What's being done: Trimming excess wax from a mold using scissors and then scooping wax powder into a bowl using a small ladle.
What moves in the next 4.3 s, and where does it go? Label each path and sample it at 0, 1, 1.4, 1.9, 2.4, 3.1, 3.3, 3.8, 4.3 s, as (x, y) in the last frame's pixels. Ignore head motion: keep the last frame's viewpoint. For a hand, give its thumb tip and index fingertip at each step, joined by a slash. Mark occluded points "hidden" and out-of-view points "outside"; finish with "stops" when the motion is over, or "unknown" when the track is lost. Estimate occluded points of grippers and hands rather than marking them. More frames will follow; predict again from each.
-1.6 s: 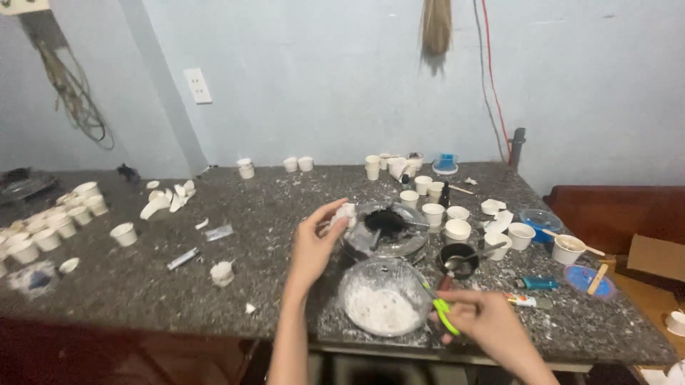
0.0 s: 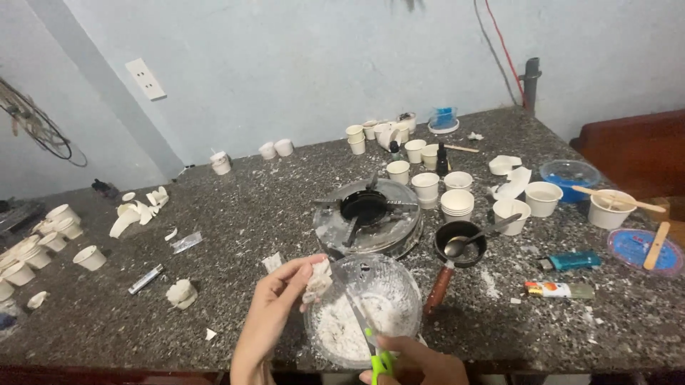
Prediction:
white wax chunk: (318, 280) (312, 286) (315, 286) (322, 301) (317, 306) (296, 275) (315, 283) (311, 280) (232, 276)
green-handled scissors: hidden (374, 346) (364, 347) (358, 348) (354, 350) (366, 347) (367, 346) (411, 327) (430, 295)
left hand: (311, 272)/(324, 258) (317, 300)/(312, 265) (324, 304)/(316, 264) (331, 321)/(328, 273) (326, 323)/(324, 275) (297, 282)/(301, 248) (324, 302)/(319, 253) (319, 294)/(312, 263) (248, 288)/(234, 267)

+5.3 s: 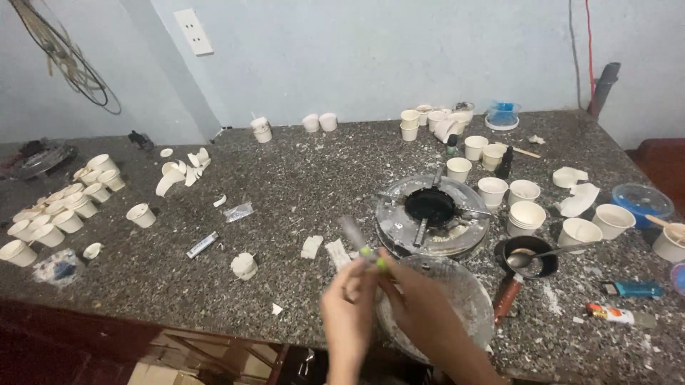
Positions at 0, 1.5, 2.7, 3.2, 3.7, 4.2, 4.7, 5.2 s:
green-handled scissors: (371, 256) (296, 290) stops
small black ladle pot with wooden handle: (524, 260) (524, 260) (524, 260) (524, 260) (524, 260) (529, 259) (467, 206) (368, 274)
metal spoon: (548, 252) (548, 252) (548, 252) (548, 252) (548, 252) (555, 257) (512, 218) (458, 289)
left hand: (377, 273)/(373, 258) (419, 206)/(416, 166) (343, 174)/(335, 140) (419, 208)/(413, 176) (519, 284)/(513, 257) (519, 315)/(513, 255) (443, 248)/(442, 225) (349, 322)/(341, 297)
right hand: (382, 284)/(373, 263) (505, 131)/(456, 134) (501, 151)/(481, 131) (436, 182)/(442, 144) (604, 253)/(623, 250) (604, 250)/(595, 263) (589, 234)/(575, 243) (493, 290)/(491, 296)

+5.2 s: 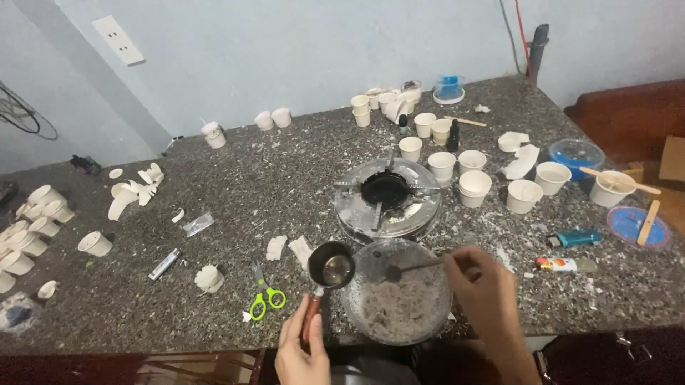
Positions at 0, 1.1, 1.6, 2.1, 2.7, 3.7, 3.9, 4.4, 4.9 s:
small black ladle pot with wooden handle: (331, 266) (324, 261) (351, 261) (351, 261) (345, 259) (366, 265) (356, 265) (354, 266) (342, 268)
metal spoon: (417, 266) (408, 265) (386, 265) (433, 281) (412, 282) (405, 260) (440, 254) (417, 298) (414, 286)
left hand: (316, 317)/(306, 294) (315, 317)/(306, 295) (335, 316)/(327, 290) (337, 314)/(330, 290) (332, 313)/(325, 288) (345, 317)/(339, 289) (338, 317)/(333, 291) (339, 318)/(333, 291) (328, 325)/(320, 297)
right hand: (446, 263)/(444, 268) (454, 264)/(459, 282) (417, 276)/(417, 272) (472, 271)/(467, 288) (442, 276)/(438, 290) (446, 277)/(445, 273) (485, 262)/(481, 276) (444, 285)/(448, 305) (445, 274)/(440, 288)

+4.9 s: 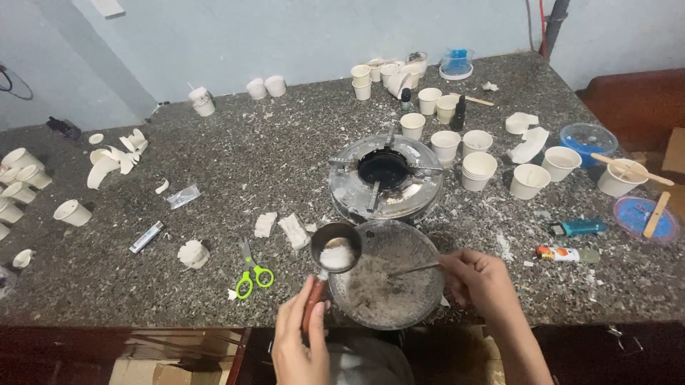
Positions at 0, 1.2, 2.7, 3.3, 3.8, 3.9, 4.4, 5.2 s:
small black ladle pot with wooden handle: (335, 248) (345, 250) (353, 245) (354, 249) (362, 251) (363, 252) (339, 246) (351, 255)
metal spoon: (412, 271) (432, 231) (418, 228) (446, 257) (413, 283) (413, 282) (430, 256) (440, 235)
left hand: (318, 307)/(310, 277) (322, 304)/(316, 277) (327, 300)/(322, 272) (328, 300)/(327, 273) (336, 304)/(335, 274) (336, 304)/(336, 275) (317, 306)/(313, 277) (326, 308)/(322, 279)
right hand: (443, 259)/(437, 272) (483, 243)/(477, 243) (468, 246)/(463, 260) (481, 248)/(475, 256) (441, 267)/(440, 289) (439, 264)/(441, 287) (474, 246)/(484, 275) (495, 240)/(480, 255)

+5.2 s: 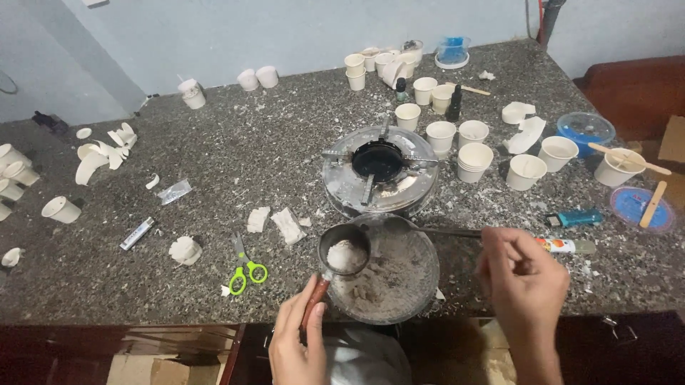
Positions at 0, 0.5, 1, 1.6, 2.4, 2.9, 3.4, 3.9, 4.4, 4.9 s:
small black ladle pot with wooden handle: (344, 250) (350, 248) (347, 246) (349, 248) (334, 241) (332, 241) (332, 243) (320, 241) (319, 248) (321, 248)
metal spoon: (433, 230) (414, 281) (410, 275) (418, 239) (403, 242) (409, 251) (377, 267) (387, 252) (398, 231) (411, 240)
left hand: (318, 305)/(314, 276) (325, 302)/(323, 272) (322, 303)/(319, 273) (323, 304)/(320, 274) (310, 299)/(305, 272) (310, 298)/(305, 271) (312, 299)/(306, 273) (304, 303)/(296, 276) (301, 307)/(293, 280) (301, 307)/(293, 281)
right hand: (489, 234)/(474, 249) (450, 268)/(446, 274) (441, 261)/(442, 284) (471, 238)/(471, 265) (439, 251)/(433, 248) (441, 257)/(437, 251) (405, 266)/(398, 278) (423, 255)/(413, 267) (445, 247)/(436, 254) (462, 250)/(455, 254)

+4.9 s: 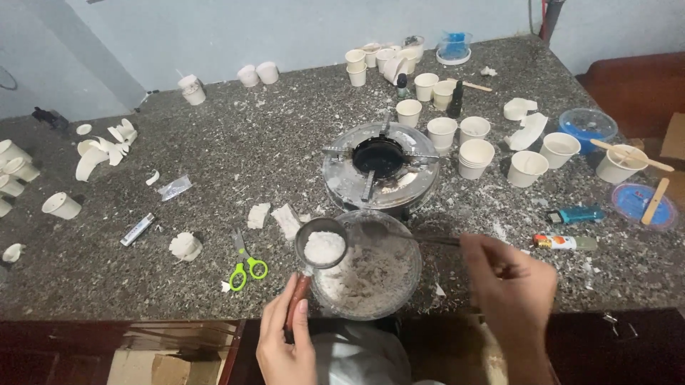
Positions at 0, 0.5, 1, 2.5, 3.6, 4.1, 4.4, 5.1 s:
metal spoon: (412, 236) (390, 251) (386, 266) (392, 248) (400, 252) (388, 277) (378, 267) (367, 281)
right hand: (463, 246)/(456, 250) (428, 263)/(424, 252) (415, 269)/(415, 259) (415, 262)/(420, 254) (432, 257)/(434, 247) (414, 274)/(420, 276) (403, 264)/(409, 277) (392, 286)/(385, 280)

